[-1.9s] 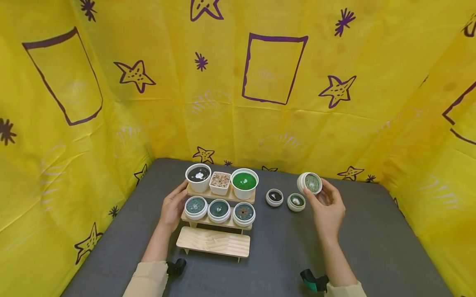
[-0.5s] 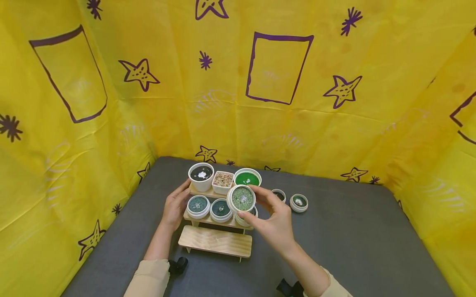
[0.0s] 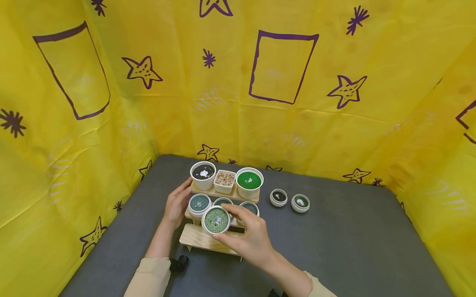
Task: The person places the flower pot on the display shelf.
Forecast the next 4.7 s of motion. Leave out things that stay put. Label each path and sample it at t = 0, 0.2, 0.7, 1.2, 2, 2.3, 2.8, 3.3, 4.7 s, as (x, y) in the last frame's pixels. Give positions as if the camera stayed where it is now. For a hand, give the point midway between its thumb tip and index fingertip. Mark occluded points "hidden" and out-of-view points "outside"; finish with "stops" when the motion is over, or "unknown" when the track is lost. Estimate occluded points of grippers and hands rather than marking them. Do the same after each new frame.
small white pot with light green filling: (216, 220) (209, 227) (201, 237) (199, 239) (197, 234) stops
right hand: (214, 224) (207, 230) (197, 241) (195, 241) (193, 237) (193, 236) (196, 237) (204, 240) (271, 200)

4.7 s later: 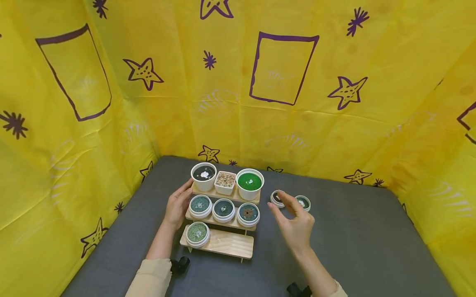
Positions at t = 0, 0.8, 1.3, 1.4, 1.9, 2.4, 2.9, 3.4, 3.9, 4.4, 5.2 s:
small white pot with dark green filling: (303, 203) (303, 203) (301, 204) (301, 204) (301, 204) (302, 204) (302, 205) (301, 202) (300, 199) (294, 194) (277, 198)
right hand: (272, 201) (299, 195) (303, 200) (303, 201) (301, 203) (301, 205) (303, 206) (301, 203) (300, 199) (294, 194) (277, 201)

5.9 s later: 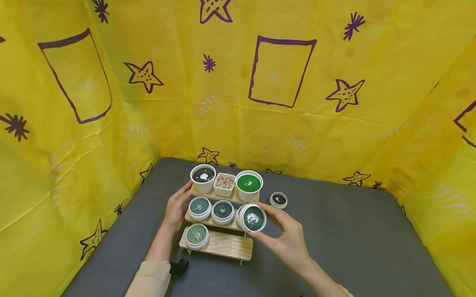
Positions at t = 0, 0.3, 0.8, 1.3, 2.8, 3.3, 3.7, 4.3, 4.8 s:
small white pot with dark green filling: (252, 218) (244, 229) (229, 244) (222, 248) (220, 241) stops
right hand: (252, 222) (243, 232) (227, 247) (218, 251) (215, 245) (218, 244) (224, 246) (240, 235) (263, 213)

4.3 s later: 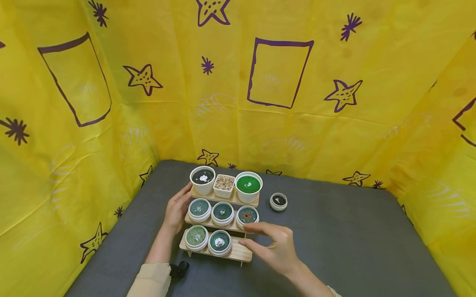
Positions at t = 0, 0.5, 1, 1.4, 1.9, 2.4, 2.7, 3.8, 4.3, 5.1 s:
small white pot with black filling: (278, 201) (278, 201) (278, 201) (278, 201) (278, 201) (278, 201) (278, 202) (278, 201) (280, 200) (295, 185)
right hand: (239, 237) (263, 214) (273, 202) (276, 200) (280, 199) (278, 204) (278, 202) (278, 202) (280, 202) (296, 187)

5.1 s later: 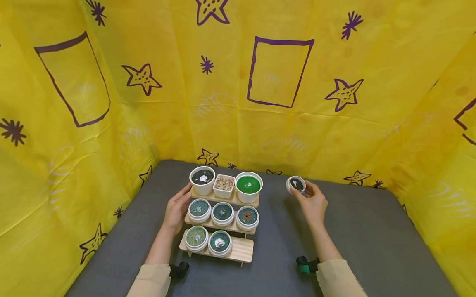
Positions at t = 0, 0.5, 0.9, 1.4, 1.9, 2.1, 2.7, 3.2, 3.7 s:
small white pot with black filling: (295, 185) (295, 178) (288, 179) (274, 200) (254, 233) (251, 242) (249, 251) (247, 249) (245, 247)
right hand: (297, 187) (297, 179) (290, 181) (276, 204) (255, 237) (251, 247) (247, 255) (245, 252) (243, 250)

